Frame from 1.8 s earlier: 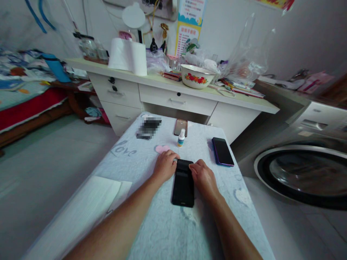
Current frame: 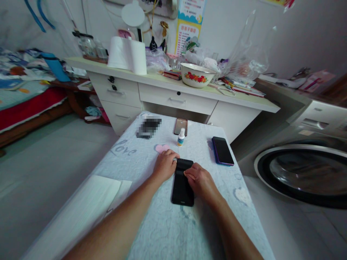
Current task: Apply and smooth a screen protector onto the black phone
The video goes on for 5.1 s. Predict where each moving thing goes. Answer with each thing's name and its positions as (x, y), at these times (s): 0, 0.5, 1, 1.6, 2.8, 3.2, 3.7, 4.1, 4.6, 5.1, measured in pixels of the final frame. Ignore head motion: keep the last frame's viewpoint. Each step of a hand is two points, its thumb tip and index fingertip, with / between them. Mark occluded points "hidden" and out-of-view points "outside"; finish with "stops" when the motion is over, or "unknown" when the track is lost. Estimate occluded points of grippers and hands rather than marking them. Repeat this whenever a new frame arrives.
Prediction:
right hand: (189, 175)/(184, 177) (184, 181)/(178, 184) (193, 169)/(189, 167) (194, 171)/(190, 170) (195, 165)/(192, 164) (194, 169)/(189, 168) (186, 179)/(180, 183) (184, 179)/(179, 181) (191, 170)/(187, 171) unknown

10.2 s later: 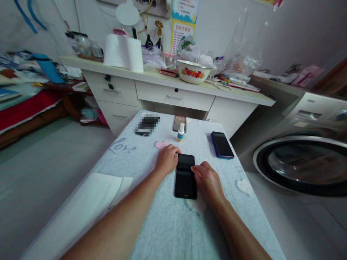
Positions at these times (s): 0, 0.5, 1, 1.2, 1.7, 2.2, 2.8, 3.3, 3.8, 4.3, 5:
left hand: (175, 155)/(180, 154) (175, 155)/(180, 154) (175, 155)/(180, 155) (175, 155)/(180, 155) (175, 155)/(180, 155) (176, 156)/(180, 155) (175, 161)/(181, 154) (175, 162)/(182, 153) (175, 163)/(182, 153) (175, 162)/(182, 150) (175, 159)/(181, 150)
right hand: (195, 169)/(191, 172) (189, 178)/(184, 184) (185, 185)/(181, 191) (185, 184)/(180, 188) (191, 176)/(185, 178) (192, 174)/(188, 175) (194, 171)/(189, 172) (195, 168)/(192, 168) (194, 166)/(191, 166) stops

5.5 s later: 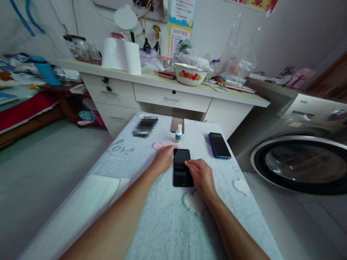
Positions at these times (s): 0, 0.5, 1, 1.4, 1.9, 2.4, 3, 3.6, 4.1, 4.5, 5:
right hand: (189, 163)/(186, 163) (194, 164)/(189, 165) (185, 174)/(179, 178) (181, 182)/(174, 188) (190, 169)/(185, 169) (194, 165)/(189, 165) (187, 169)/(183, 171) (179, 178)/(177, 184) (183, 169)/(179, 172) (179, 174)/(176, 180) (188, 165)/(184, 166)

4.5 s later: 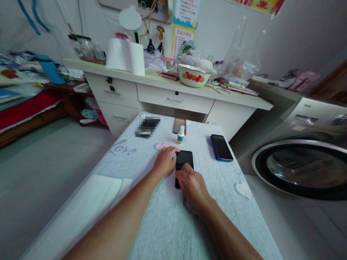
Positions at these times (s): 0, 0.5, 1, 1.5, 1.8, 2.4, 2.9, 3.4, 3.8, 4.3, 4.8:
right hand: (181, 176)/(178, 182) (190, 167)/(186, 167) (195, 164)/(191, 166) (193, 168)/(189, 169) (188, 172)/(184, 174) (183, 180)/(179, 186) (182, 173)/(177, 176) (189, 167)/(185, 168) (193, 166)/(189, 167) (192, 167)/(188, 167) (190, 169)/(186, 169)

